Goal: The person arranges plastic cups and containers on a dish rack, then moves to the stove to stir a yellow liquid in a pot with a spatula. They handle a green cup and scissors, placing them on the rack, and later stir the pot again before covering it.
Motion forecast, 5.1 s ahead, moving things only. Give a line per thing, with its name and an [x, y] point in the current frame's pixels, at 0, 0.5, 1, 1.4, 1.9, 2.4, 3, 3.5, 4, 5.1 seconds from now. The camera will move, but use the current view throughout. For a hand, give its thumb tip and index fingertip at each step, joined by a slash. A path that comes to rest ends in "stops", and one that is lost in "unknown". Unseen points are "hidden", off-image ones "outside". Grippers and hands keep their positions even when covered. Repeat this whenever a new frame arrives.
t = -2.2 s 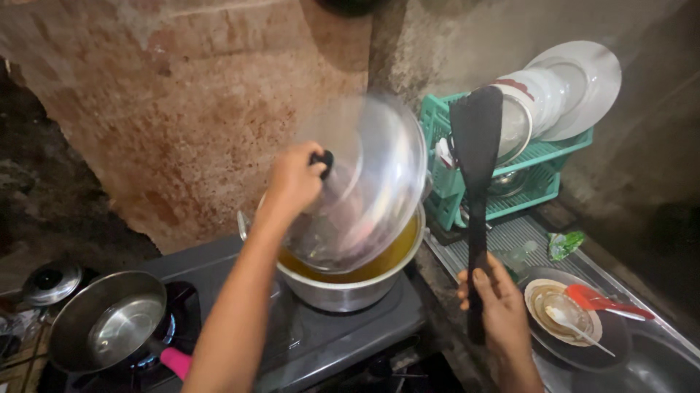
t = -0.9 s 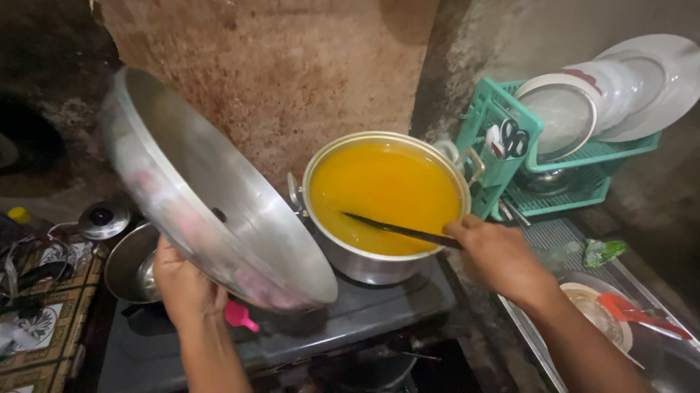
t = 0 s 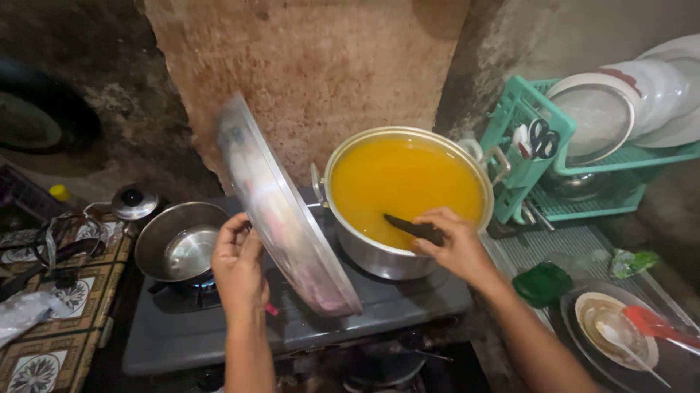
metal pot lid with black knob: [287, 210] [304, 218] [321, 221] [322, 216] [328, 220] [323, 222] [324, 223] [324, 221] [317, 216] [323, 220]
black spatula: [413, 228] [408, 215] [418, 207] [453, 205] [473, 229] [441, 236] [417, 219] [436, 204] [463, 219] [408, 237]
left hand: [257, 227]/[250, 216] [278, 228]/[271, 218] [290, 226]/[285, 217] [291, 219]/[287, 212] [295, 215]/[292, 208] [294, 216]/[288, 208] [295, 219]/[287, 212] [300, 224]/[289, 213] [355, 256]/[344, 231] [374, 297]/[363, 263]
right hand: [416, 241]/[415, 220] [403, 225]/[405, 206] [411, 211]/[413, 198] [449, 207]/[455, 196] [471, 227]/[477, 218] [439, 237]/[441, 228] [410, 220]/[417, 210] [429, 204]/[436, 197] [454, 219]/[462, 212] [405, 235]/[405, 228]

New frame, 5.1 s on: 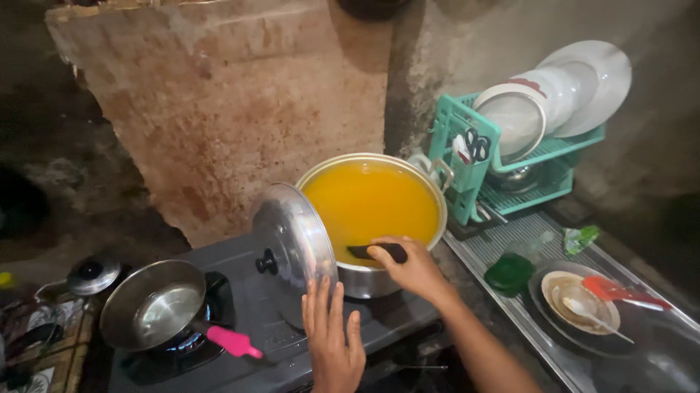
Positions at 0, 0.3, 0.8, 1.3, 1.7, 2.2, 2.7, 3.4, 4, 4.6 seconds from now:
metal pot lid with black knob: [293, 251] [305, 250] [312, 254] [308, 254] stops
black spatula: [375, 252] [383, 241] [403, 229] [436, 229] [430, 243] [397, 249] [390, 224] [442, 218] [422, 240] [383, 235]
left hand: [354, 314]/[337, 284] [376, 301]/[359, 274] [396, 305]/[377, 278] [375, 290]/[352, 264] [373, 290]/[351, 265] [373, 282]/[350, 257] [367, 279]/[343, 254] [376, 281]/[353, 257] [374, 289]/[351, 263] [371, 290]/[348, 265]
right hand: [372, 251]/[372, 244] [380, 242]/[380, 234] [396, 235]/[399, 224] [429, 233]/[431, 225] [424, 240]/[426, 235] [392, 254]/[391, 245] [384, 229]/[386, 219] [434, 219]/[438, 213] [415, 238]/[415, 233] [379, 237]/[380, 229]

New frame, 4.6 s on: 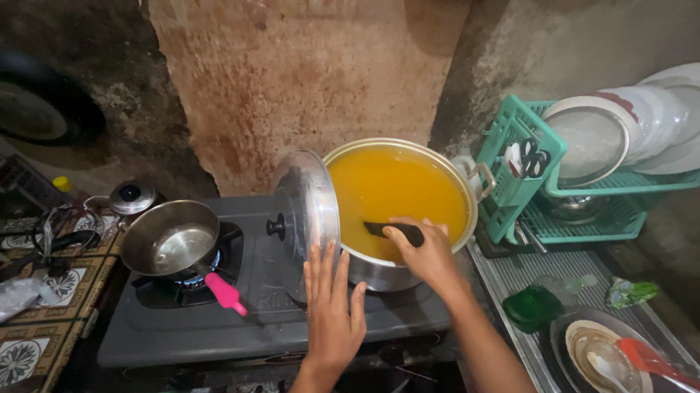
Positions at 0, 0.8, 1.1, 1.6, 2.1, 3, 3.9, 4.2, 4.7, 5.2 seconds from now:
metal pot lid with black knob: [305, 223] [304, 224] [305, 225] [309, 224] [308, 223] [298, 230] [285, 236] [285, 235] [286, 233] [297, 227]
black spatula: [393, 230] [451, 217] [465, 232] [438, 249] [399, 245] [441, 215] [420, 252] [398, 245] [404, 222] [454, 222]
left hand: [360, 284]/[343, 251] [368, 279]/[353, 247] [377, 280]/[363, 248] [377, 282]/[363, 250] [372, 282]/[354, 249] [362, 287]/[343, 253] [367, 293]/[349, 260] [362, 294]/[343, 260] [353, 292]/[335, 260] [361, 286]/[346, 254]
right hand: [387, 231]/[392, 222] [443, 218]/[451, 213] [453, 232]/[463, 223] [430, 251]/[434, 240] [394, 250]/[398, 237] [436, 215]/[442, 210] [416, 247]/[421, 238] [395, 244]/[397, 233] [400, 223]/[407, 216] [448, 221]/[456, 214]

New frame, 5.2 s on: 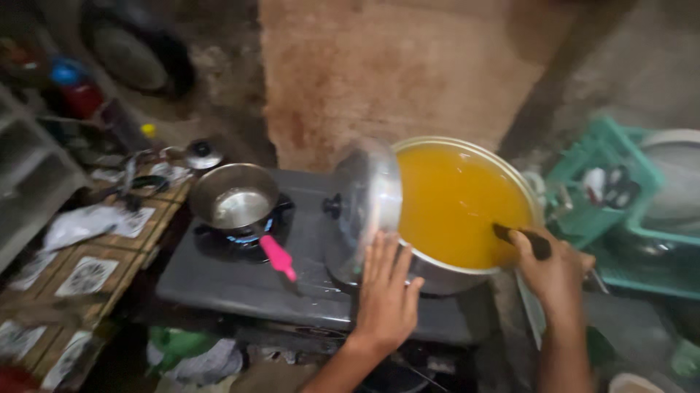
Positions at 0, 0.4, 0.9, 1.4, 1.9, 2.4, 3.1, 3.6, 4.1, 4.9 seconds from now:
metal pot lid with black knob: [364, 210] [372, 206] [376, 204] [378, 205] [375, 206] [372, 203] [361, 212] stops
black spatula: [521, 238] [530, 255] [478, 251] [461, 233] [505, 230] [523, 258] [464, 247] [489, 244] [488, 254] [453, 216]
left hand: [417, 280]/[407, 246] [431, 280]/[422, 246] [429, 278]/[421, 244] [427, 275]/[417, 241] [428, 277]/[420, 242] [417, 244]/[406, 211] [341, 204]/[340, 198] [342, 203]/[337, 198] [341, 208]/[339, 193] [346, 211]/[345, 194]
right hand: [515, 236]/[524, 230] [524, 251]/[530, 248] [470, 254]/[474, 243] [452, 237]/[459, 227] [495, 231]/[506, 225] [511, 258]/[518, 249] [458, 249]/[464, 238] [479, 246]/[489, 237] [483, 249]/[486, 244] [449, 214]/[455, 209]

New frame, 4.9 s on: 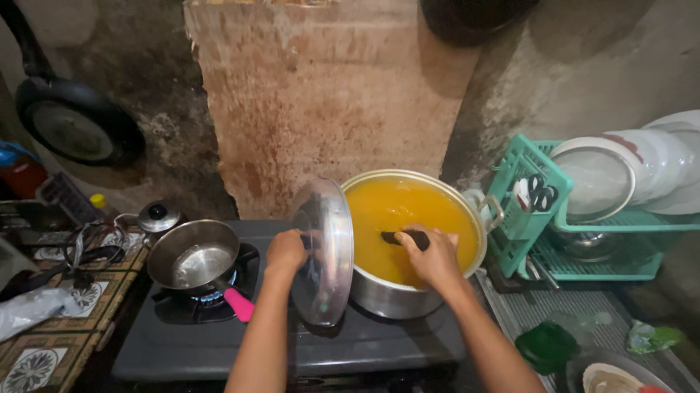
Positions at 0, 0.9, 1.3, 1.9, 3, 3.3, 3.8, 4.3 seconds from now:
black spatula: [404, 238] [472, 259] [429, 267] [414, 246] [436, 275] [405, 267] [416, 238] [472, 251]
right hand: [399, 237]/[404, 232] [465, 258]/[469, 255] [421, 270]/[424, 260] [408, 251]/[414, 242] [429, 274]/[433, 264] [398, 271]/[401, 259] [409, 240]/[415, 233] [463, 251]/[470, 247]

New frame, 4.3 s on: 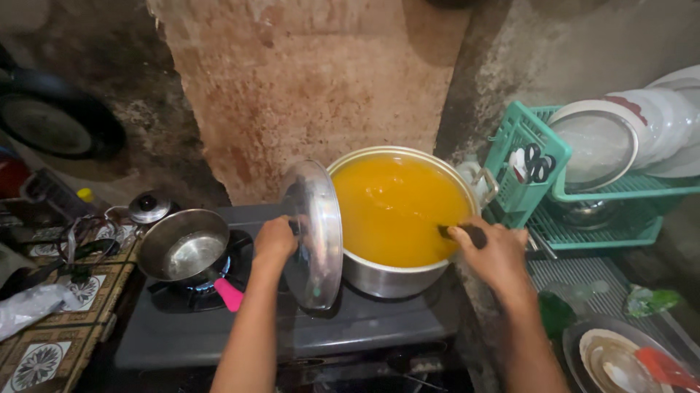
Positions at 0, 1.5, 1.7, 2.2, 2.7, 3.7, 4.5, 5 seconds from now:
black spatula: [462, 233] [442, 218] [463, 226] [456, 248] [405, 236] [471, 238] [393, 236] [429, 218]
right hand: [453, 232]/[460, 227] [436, 219]/[443, 212] [454, 226]/[463, 220] [449, 242]/[454, 235] [400, 239]/[405, 229] [461, 235]/[469, 229] [389, 234]/[395, 228] [422, 220]/[428, 214]

